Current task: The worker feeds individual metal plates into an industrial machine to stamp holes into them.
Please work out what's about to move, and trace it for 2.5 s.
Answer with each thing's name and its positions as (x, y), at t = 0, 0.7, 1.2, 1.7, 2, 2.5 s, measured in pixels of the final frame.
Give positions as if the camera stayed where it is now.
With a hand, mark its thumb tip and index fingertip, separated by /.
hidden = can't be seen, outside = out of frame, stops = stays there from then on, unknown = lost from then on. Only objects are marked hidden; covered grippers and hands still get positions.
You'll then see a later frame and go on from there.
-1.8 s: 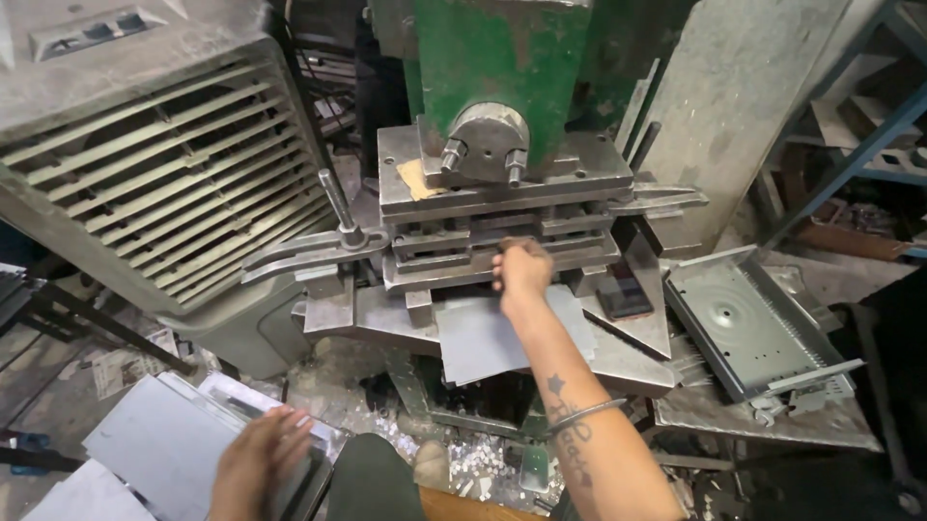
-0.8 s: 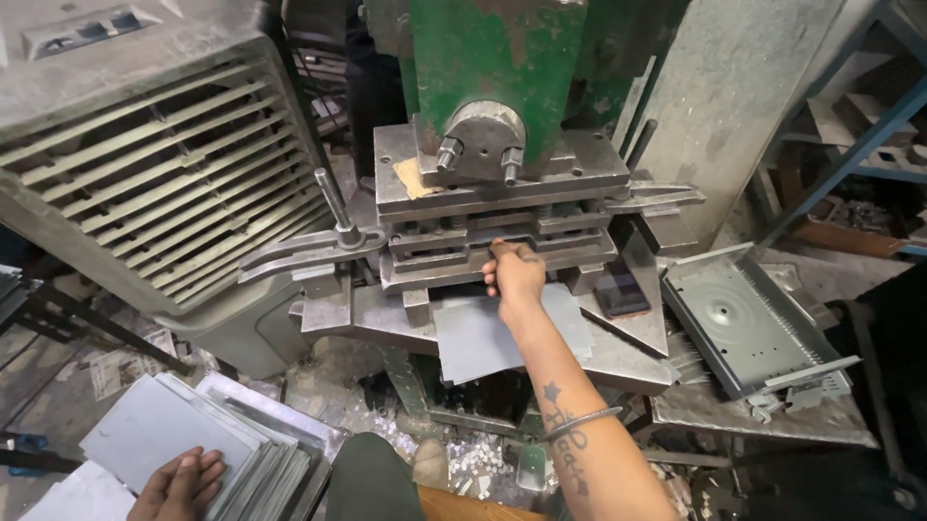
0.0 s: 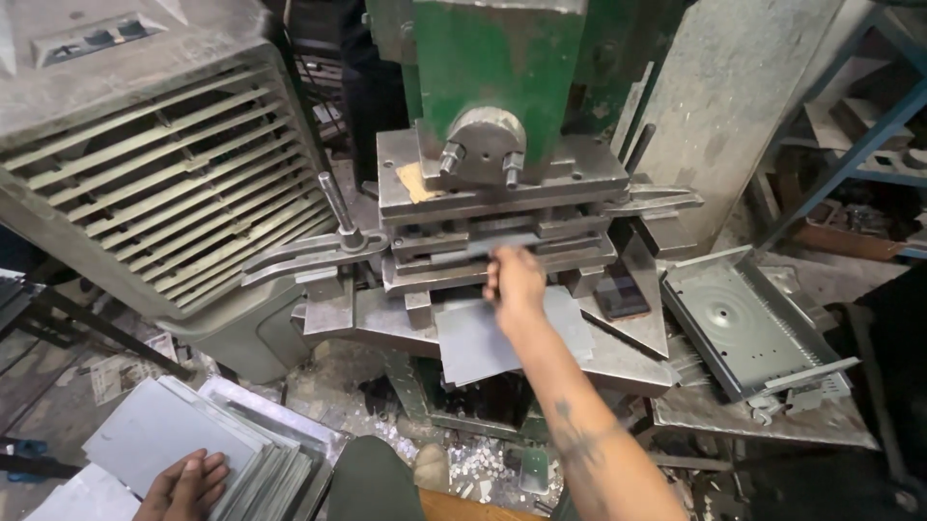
grey metal plate: (492, 246) (530, 339) stops
grey metal plate: (162, 439) (162, 439) (162, 442) (142, 442) (435, 320) (495, 251)
left hand: (187, 464)/(199, 465) (185, 465)/(199, 464) (247, 467)/(186, 452) (144, 464)/(147, 416) (346, 339)/(358, 330) (406, 315)/(428, 316)
right hand: (500, 257)/(498, 250) (590, 309)/(600, 304) (632, 289)/(660, 273) (606, 380)/(642, 360) (492, 389)/(487, 369) (500, 257)/(495, 260)

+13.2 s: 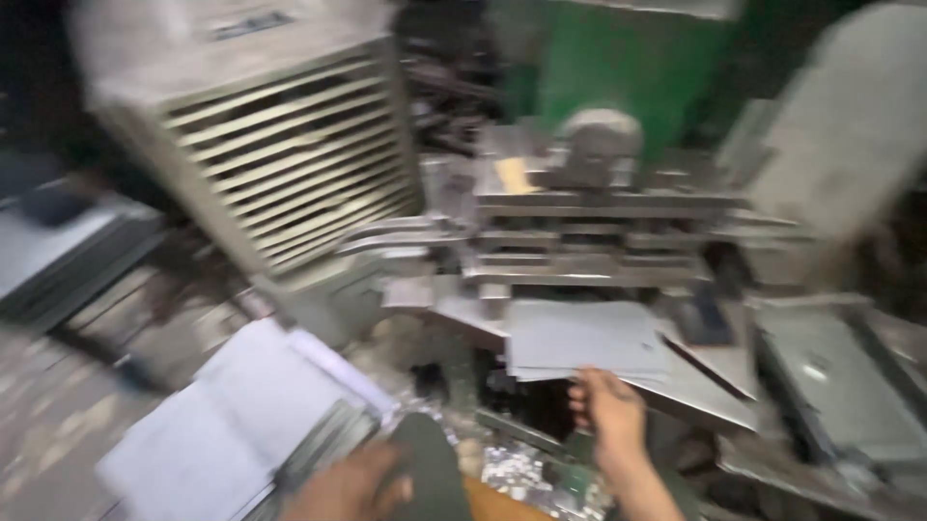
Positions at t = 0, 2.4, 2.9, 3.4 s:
grey metal plate: (275, 388) (275, 388) (275, 388) (396, 341)
left hand: (401, 488)/(397, 450) (290, 423)/(291, 382) (314, 454)/(298, 416) (292, 360)/(317, 357)

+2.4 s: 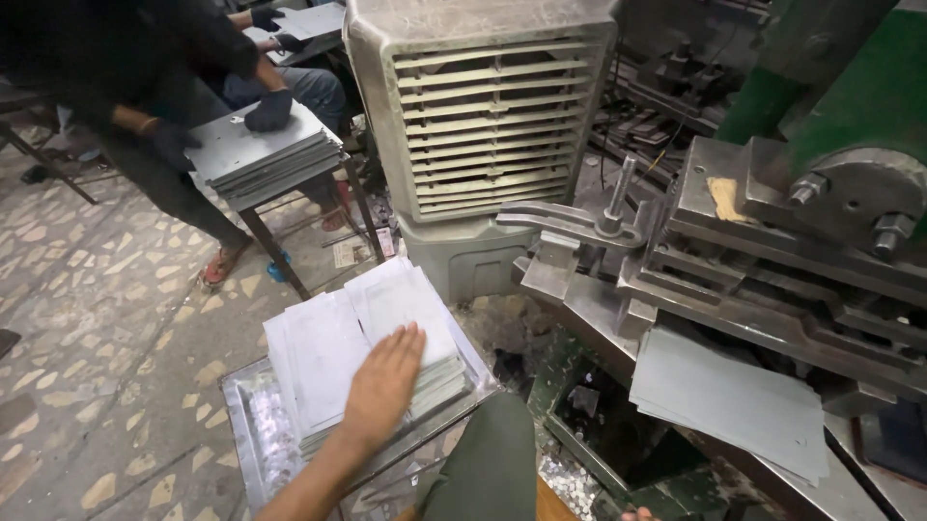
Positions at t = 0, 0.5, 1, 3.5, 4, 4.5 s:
grey metal plate: (403, 311) (403, 311) (535, 331) (874, 373) (915, 424) (915, 424)
grey metal plate: hidden hidden (339, 344) (339, 344) (339, 344) (496, 331)
left hand: (410, 365)/(424, 329) (420, 401)/(419, 362) (447, 312)/(462, 318) unknown

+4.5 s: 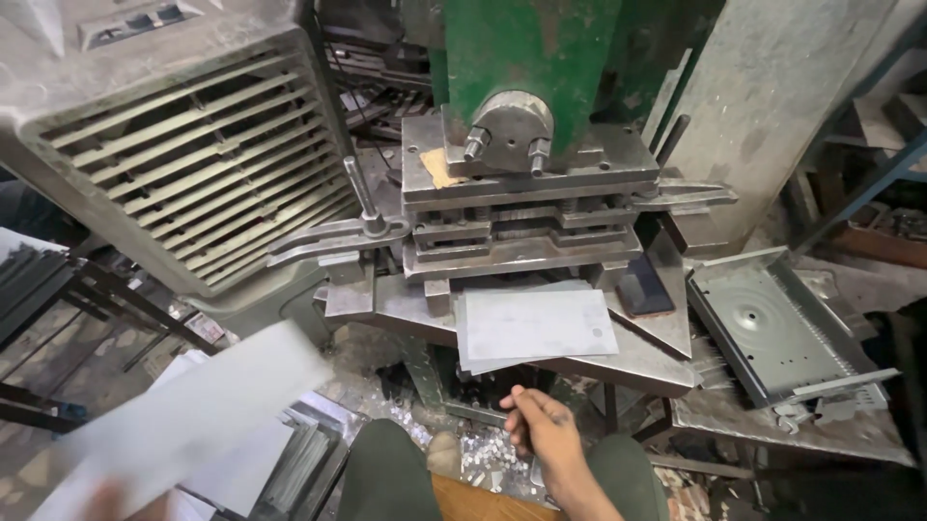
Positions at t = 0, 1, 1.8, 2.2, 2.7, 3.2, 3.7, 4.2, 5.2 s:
grey metal plate: (298, 372) (521, 232) (521, 229) (519, 234) (527, 286) (518, 328) stops
grey metal plate: hidden (98, 494) (98, 494) (98, 494) (98, 494) (98, 494) outside outside (492, 338)
right hand: (519, 391)/(504, 404) (506, 248)/(495, 244) (525, 241)/(509, 246) (523, 240)/(508, 246) (530, 323)/(525, 324) (538, 367)/(527, 387) (522, 401)/(511, 414) (520, 407)/(508, 423) (504, 387)/(488, 385)

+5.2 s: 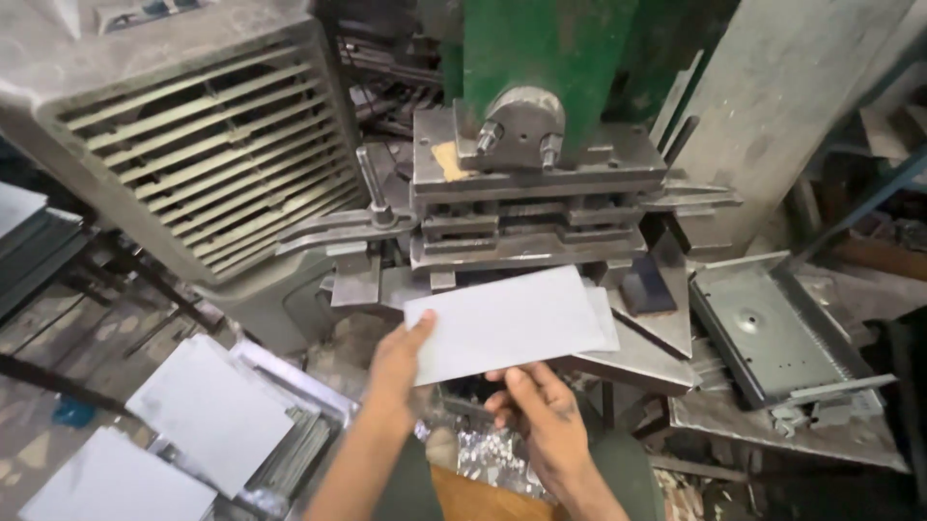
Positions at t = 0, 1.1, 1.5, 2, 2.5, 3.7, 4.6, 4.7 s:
grey metal plate: (503, 324) (528, 215) (530, 215) (529, 213) (533, 210) (569, 308) stops
grey metal plate: (210, 415) (210, 415) (210, 415) (210, 415) (210, 415) (215, 408) (528, 249) (523, 237)
left hand: (423, 320)/(437, 318) (394, 434)/(408, 432) (389, 433)/(406, 429) (386, 434)/(404, 431) (387, 433)/(404, 431) (279, 484)/(264, 436) (456, 247)/(471, 255) (447, 263)/(469, 271)
right hand: (512, 374)/(495, 372) (522, 236)/(511, 233) (530, 238)/(520, 240) (526, 233)/(517, 240) (531, 230)/(524, 230) (515, 389)/(500, 405) (525, 269)/(517, 273) (516, 250)/(509, 254)

